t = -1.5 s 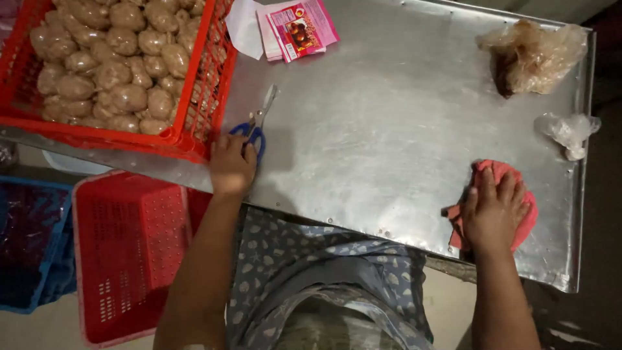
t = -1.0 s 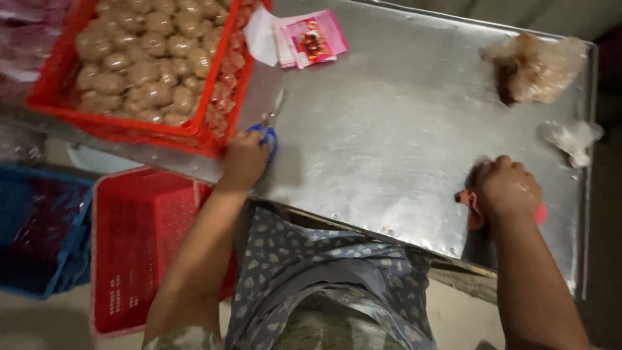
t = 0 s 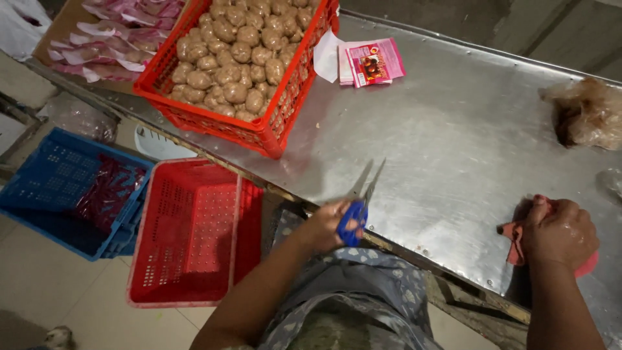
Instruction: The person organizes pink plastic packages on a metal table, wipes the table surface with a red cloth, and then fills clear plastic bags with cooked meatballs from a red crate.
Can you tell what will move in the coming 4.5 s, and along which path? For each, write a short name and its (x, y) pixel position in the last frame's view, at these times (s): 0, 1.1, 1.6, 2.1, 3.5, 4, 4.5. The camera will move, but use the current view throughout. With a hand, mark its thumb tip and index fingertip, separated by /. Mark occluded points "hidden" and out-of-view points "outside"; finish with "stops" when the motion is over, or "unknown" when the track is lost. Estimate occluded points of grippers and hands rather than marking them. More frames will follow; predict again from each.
blue-handled scissors: (360, 207) hidden hidden (315, 232) (309, 238) (311, 242) (315, 240)
red cloth: (544, 241) (543, 226) stops
stack of pink plastic packages: (371, 63) (367, 55) (374, 63) (411, 88) (592, 137) (613, 208) (605, 221)
right hand: (543, 201)/(555, 208) (337, 72)/(356, 43) (335, 53)/(347, 44) (372, 72)/(383, 62) outside (598, 164)/(617, 136) (386, 73)/(424, 77)

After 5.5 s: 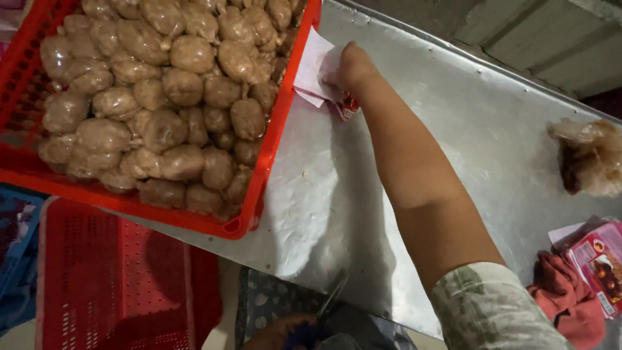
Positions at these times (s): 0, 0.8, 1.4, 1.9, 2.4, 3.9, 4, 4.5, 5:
blue-handled scissors: (321, 313) (318, 319) (317, 315) (307, 313) (318, 335) outside outside outside (184, 347)
loose pink and white plastic packages: (326, 76) (322, 74) (514, 109) (619, 263) outside hidden hidden hidden hidden
red crate of meatballs: (160, 97) (160, 97) (160, 97) (160, 97) (160, 97) (160, 97) (160, 97) (176, 82) (192, 75)
left hand: (307, 343)/(320, 317) (307, 348)/(321, 320) outside/(320, 319) (303, 342)/(314, 308) outside outside/(279, 342) outside outside outside/(196, 344)
right hand: (324, 83)/(348, 62) (338, 61)/(339, 56) (523, 125)/(525, 122) outside/(618, 288) outside (490, 220)/(502, 206) (440, 210)/(445, 195) (278, 69)/(287, 83) (280, 62)/(280, 44)

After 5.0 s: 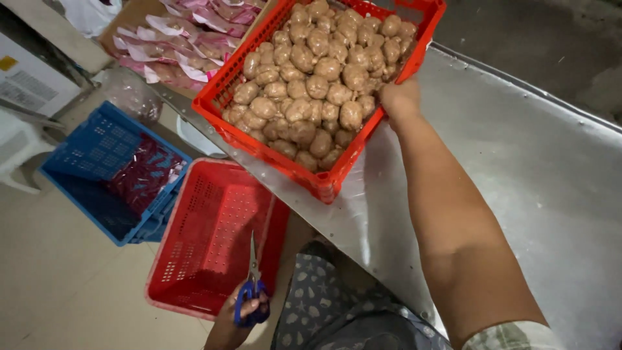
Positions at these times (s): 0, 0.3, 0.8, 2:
blue-handled scissors: (253, 283) (246, 291) (251, 288) (299, 202)
red crate of meatballs: (319, 87) (320, 89) (387, 135) (568, 254)
left hand: (260, 299)/(260, 287) (255, 302)/(253, 294) (259, 301)/(257, 284) (302, 215)/(304, 195)
right hand: (383, 84)/(387, 73) (389, 93)/(397, 85) (465, 157)/(467, 148) outside

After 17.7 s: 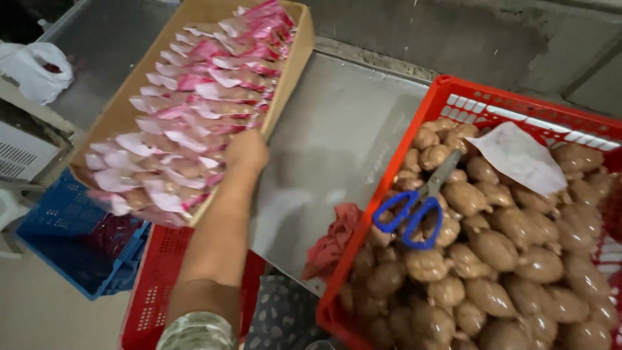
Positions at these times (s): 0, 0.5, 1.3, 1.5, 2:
cardboard box of filled packages: (199, 109) (200, 133) (208, 140) (220, 141) (209, 139)
left hand: (257, 145)/(254, 145) (277, 148)/(277, 130) (114, 195)/(114, 196) (126, 198)/(121, 199) (139, 206)/(137, 210)

